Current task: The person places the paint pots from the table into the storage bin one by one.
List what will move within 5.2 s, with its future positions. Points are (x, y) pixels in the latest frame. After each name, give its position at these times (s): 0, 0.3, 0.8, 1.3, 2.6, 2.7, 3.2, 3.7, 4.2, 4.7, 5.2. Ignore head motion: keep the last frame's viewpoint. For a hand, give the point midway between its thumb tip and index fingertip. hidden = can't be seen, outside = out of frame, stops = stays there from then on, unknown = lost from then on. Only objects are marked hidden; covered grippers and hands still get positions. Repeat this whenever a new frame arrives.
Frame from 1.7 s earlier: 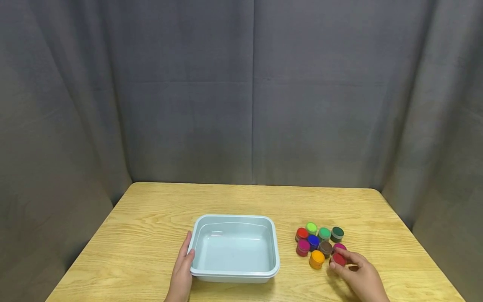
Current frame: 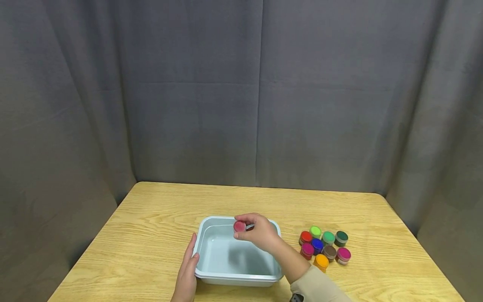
dark red paint pot: (240, 228) (229, 228) (216, 234) (214, 241) stops
right hand: (236, 223) (226, 223) (214, 230) (212, 238) (217, 231) (218, 229) (232, 224) (257, 217) (284, 220) (307, 224) (328, 228)

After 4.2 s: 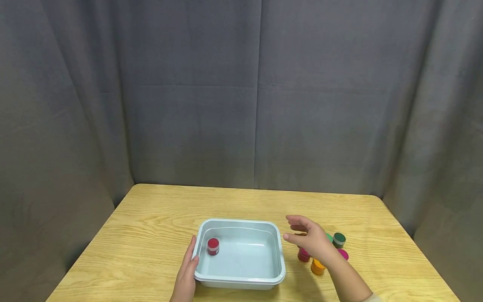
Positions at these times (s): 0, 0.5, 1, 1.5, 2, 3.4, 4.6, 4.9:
magenta paint pot: (343, 255) (343, 255) (343, 255) (343, 255) (341, 257) (344, 248) (293, 223) (277, 224)
right hand: (283, 222) (305, 225) (326, 229) (334, 238) (334, 243) (335, 239) (288, 215) (274, 216)

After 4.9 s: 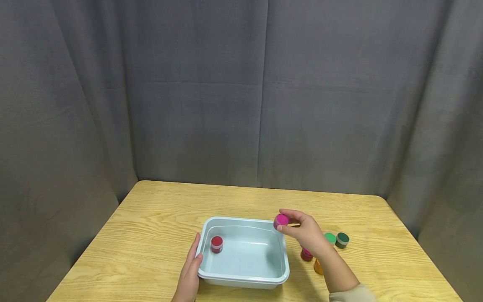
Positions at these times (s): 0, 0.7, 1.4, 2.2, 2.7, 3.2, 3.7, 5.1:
magenta paint pot: (281, 222) (249, 228) (235, 235) (230, 243) stops
right hand: (277, 214) (245, 221) (233, 230) (229, 237) (229, 237) (236, 229) (258, 219) (319, 234)

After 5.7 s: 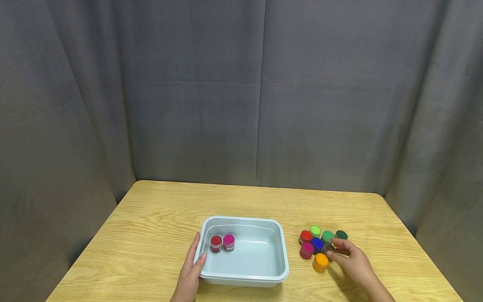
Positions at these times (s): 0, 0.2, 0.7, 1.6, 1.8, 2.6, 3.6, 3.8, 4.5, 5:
brown paint pot: (329, 252) (329, 252) (329, 251) (331, 243) (328, 239) (295, 225) (248, 227) (246, 230) (241, 239) (240, 241)
right hand: (324, 240) (323, 241) (323, 242) (325, 234) (322, 230) (291, 218) (246, 222) (243, 225) (239, 234) (239, 236)

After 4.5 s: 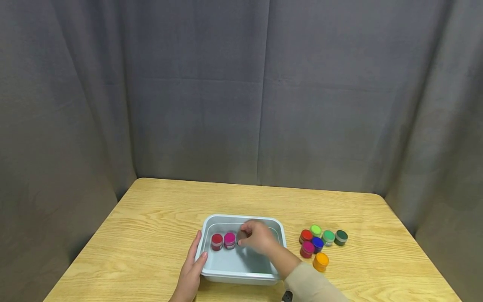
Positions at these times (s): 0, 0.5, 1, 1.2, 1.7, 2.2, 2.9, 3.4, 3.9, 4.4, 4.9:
orange paint pot: (321, 262) (321, 262) (321, 262) (321, 262) (321, 262) (321, 262) (321, 262) (321, 262) (321, 260) (322, 253) (310, 238)
right hand: (240, 233) (240, 234) (245, 227) (250, 223) (269, 217) (290, 219) (311, 236) (314, 246) (314, 251) (314, 244) (304, 229)

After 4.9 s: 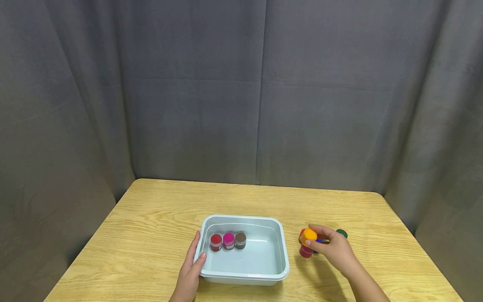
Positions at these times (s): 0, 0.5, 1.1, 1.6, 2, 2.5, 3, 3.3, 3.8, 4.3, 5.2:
orange paint pot: (309, 237) (287, 226) (263, 227) (253, 230) (253, 233) (252, 238) stops
right hand: (303, 229) (282, 219) (259, 220) (250, 225) (250, 230) (249, 234) (249, 235) (251, 230) (272, 218) (307, 212) (333, 223)

